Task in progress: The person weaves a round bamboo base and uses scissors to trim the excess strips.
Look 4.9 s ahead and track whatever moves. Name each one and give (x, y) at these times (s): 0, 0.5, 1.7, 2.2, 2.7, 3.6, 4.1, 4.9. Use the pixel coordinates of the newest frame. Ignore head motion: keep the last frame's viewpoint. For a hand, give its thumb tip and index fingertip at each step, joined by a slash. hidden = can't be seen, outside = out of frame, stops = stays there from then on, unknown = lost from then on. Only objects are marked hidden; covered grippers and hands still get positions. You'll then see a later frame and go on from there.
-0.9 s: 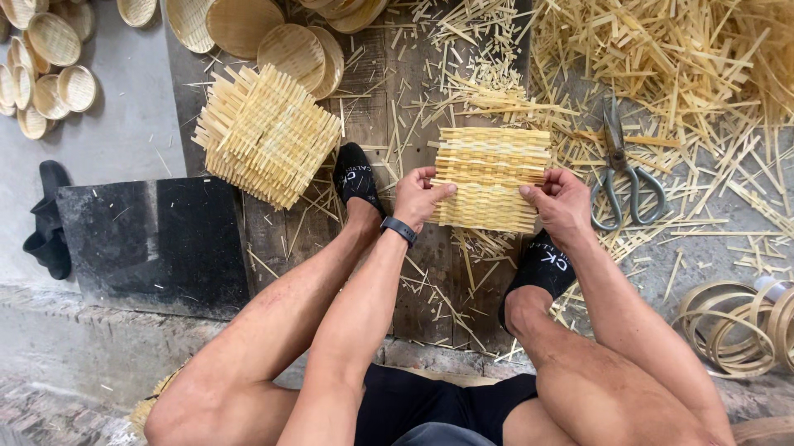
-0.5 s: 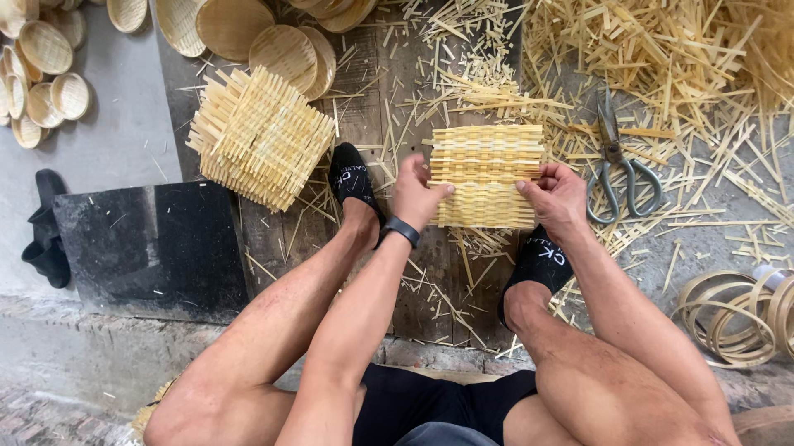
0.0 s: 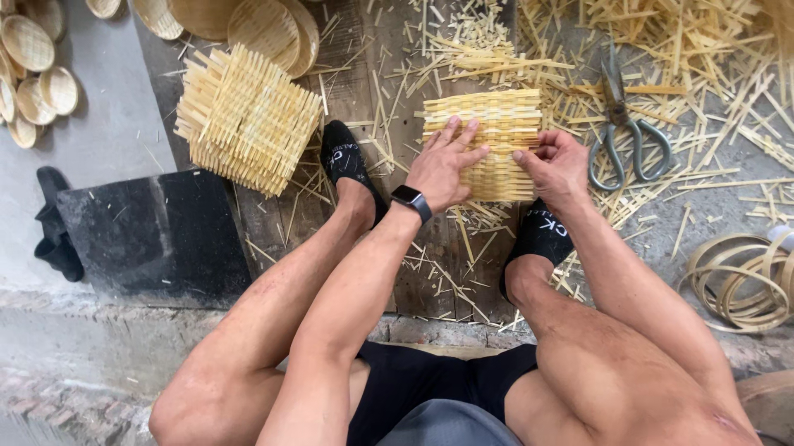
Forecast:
square woven bamboo mat: (484, 145) (468, 151) (492, 157) stops
thin bamboo ring: hidden hidden (646, 200) (501, 216) (441, 136) (487, 178) (485, 145) (491, 148)
left hand: (464, 190)/(488, 148) (457, 203)/(473, 159) (608, 150)/(620, 127) (384, 73)/(419, 163) (323, 82)/(357, 100) (445, 95)/(436, 124) (445, 134)/(442, 127) (455, 145)/(448, 140)
right hand: (517, 155)/(530, 142) (608, 130)/(617, 127) (667, 134)/(656, 105) (444, 147)/(451, 137) (531, 59)/(498, 74) (544, 98)/(552, 146) (527, 134)/(537, 129) (531, 141)/(537, 134)

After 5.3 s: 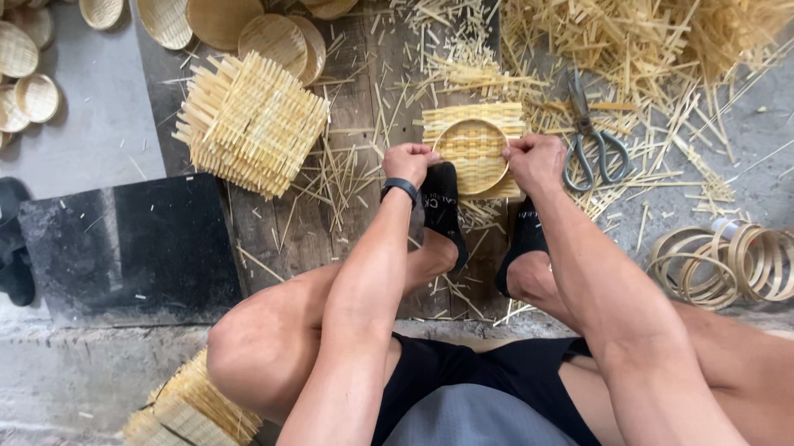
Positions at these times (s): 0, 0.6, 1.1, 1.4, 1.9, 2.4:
left hand: (436, 153)/(428, 150) (437, 155)/(430, 149) (478, 120)/(480, 116) (475, 116)/(478, 121) (474, 115)/(472, 120) (459, 120)/(433, 114)
right hand: (507, 148)/(514, 144) (509, 152)/(515, 145) (467, 186)/(466, 204) (465, 188)/(463, 207) (502, 134)/(507, 148) (459, 109)/(472, 118)

